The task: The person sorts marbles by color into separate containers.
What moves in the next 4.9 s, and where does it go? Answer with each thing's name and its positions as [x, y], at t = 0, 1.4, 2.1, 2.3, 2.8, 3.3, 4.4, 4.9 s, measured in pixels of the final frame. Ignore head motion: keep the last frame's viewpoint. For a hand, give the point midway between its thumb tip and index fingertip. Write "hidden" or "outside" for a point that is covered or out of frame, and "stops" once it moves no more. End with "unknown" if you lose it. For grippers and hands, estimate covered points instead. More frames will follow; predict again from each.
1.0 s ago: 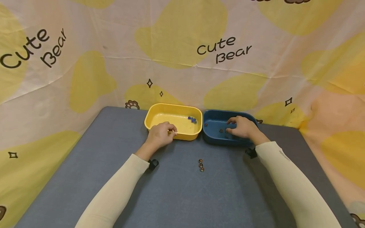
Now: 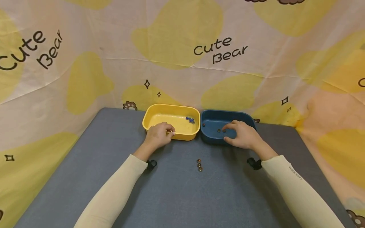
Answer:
amber glass marble: [198, 160] [198, 160] [198, 161] [198, 160] [198, 160] [199, 160] [205, 150] [211, 141]
right hand: [222, 135] [201, 154] [198, 160] [198, 161] [197, 161] [197, 160] [202, 151] [208, 142]

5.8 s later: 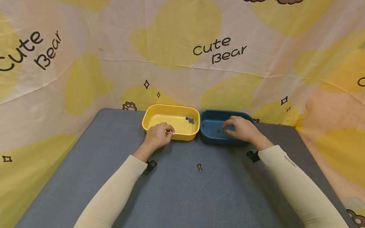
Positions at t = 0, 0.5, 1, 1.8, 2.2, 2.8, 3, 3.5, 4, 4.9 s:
right hand: [222, 131] [227, 131] [227, 131] [226, 133] [226, 133] [227, 129] [228, 127] [228, 129] [226, 133] [209, 144]

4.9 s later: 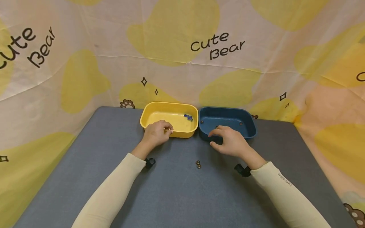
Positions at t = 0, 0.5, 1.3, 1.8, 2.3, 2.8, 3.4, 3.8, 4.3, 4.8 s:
amber glass marble: [198, 162] [198, 162] [198, 162] [198, 162] [199, 158] [203, 147] [211, 127] [210, 124] [208, 127] [207, 127]
right hand: [207, 142] [198, 156] [195, 163] [195, 163] [197, 160] [201, 147] [209, 129] [209, 126] [207, 128] [206, 129]

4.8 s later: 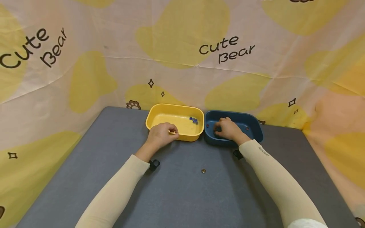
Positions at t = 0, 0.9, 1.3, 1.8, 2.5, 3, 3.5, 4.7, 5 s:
amber glass marble: [204, 171] [204, 171] [204, 171] [204, 171] [204, 171] [204, 171] [203, 171] [206, 165] [209, 157]
right hand: [212, 133] [216, 131] [220, 130] [218, 136] [207, 162] [203, 169] [201, 172] [203, 167] [207, 159]

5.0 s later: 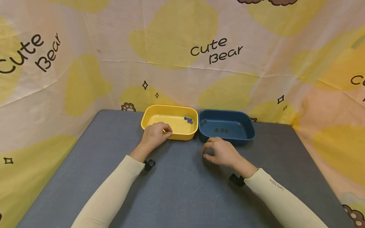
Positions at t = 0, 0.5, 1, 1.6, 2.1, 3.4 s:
amber glass marble: [203, 154] [209, 142] [211, 132] [213, 127] [212, 128] [212, 131]
right hand: [201, 156] [207, 143] [209, 134] [211, 128] [210, 129] [209, 132]

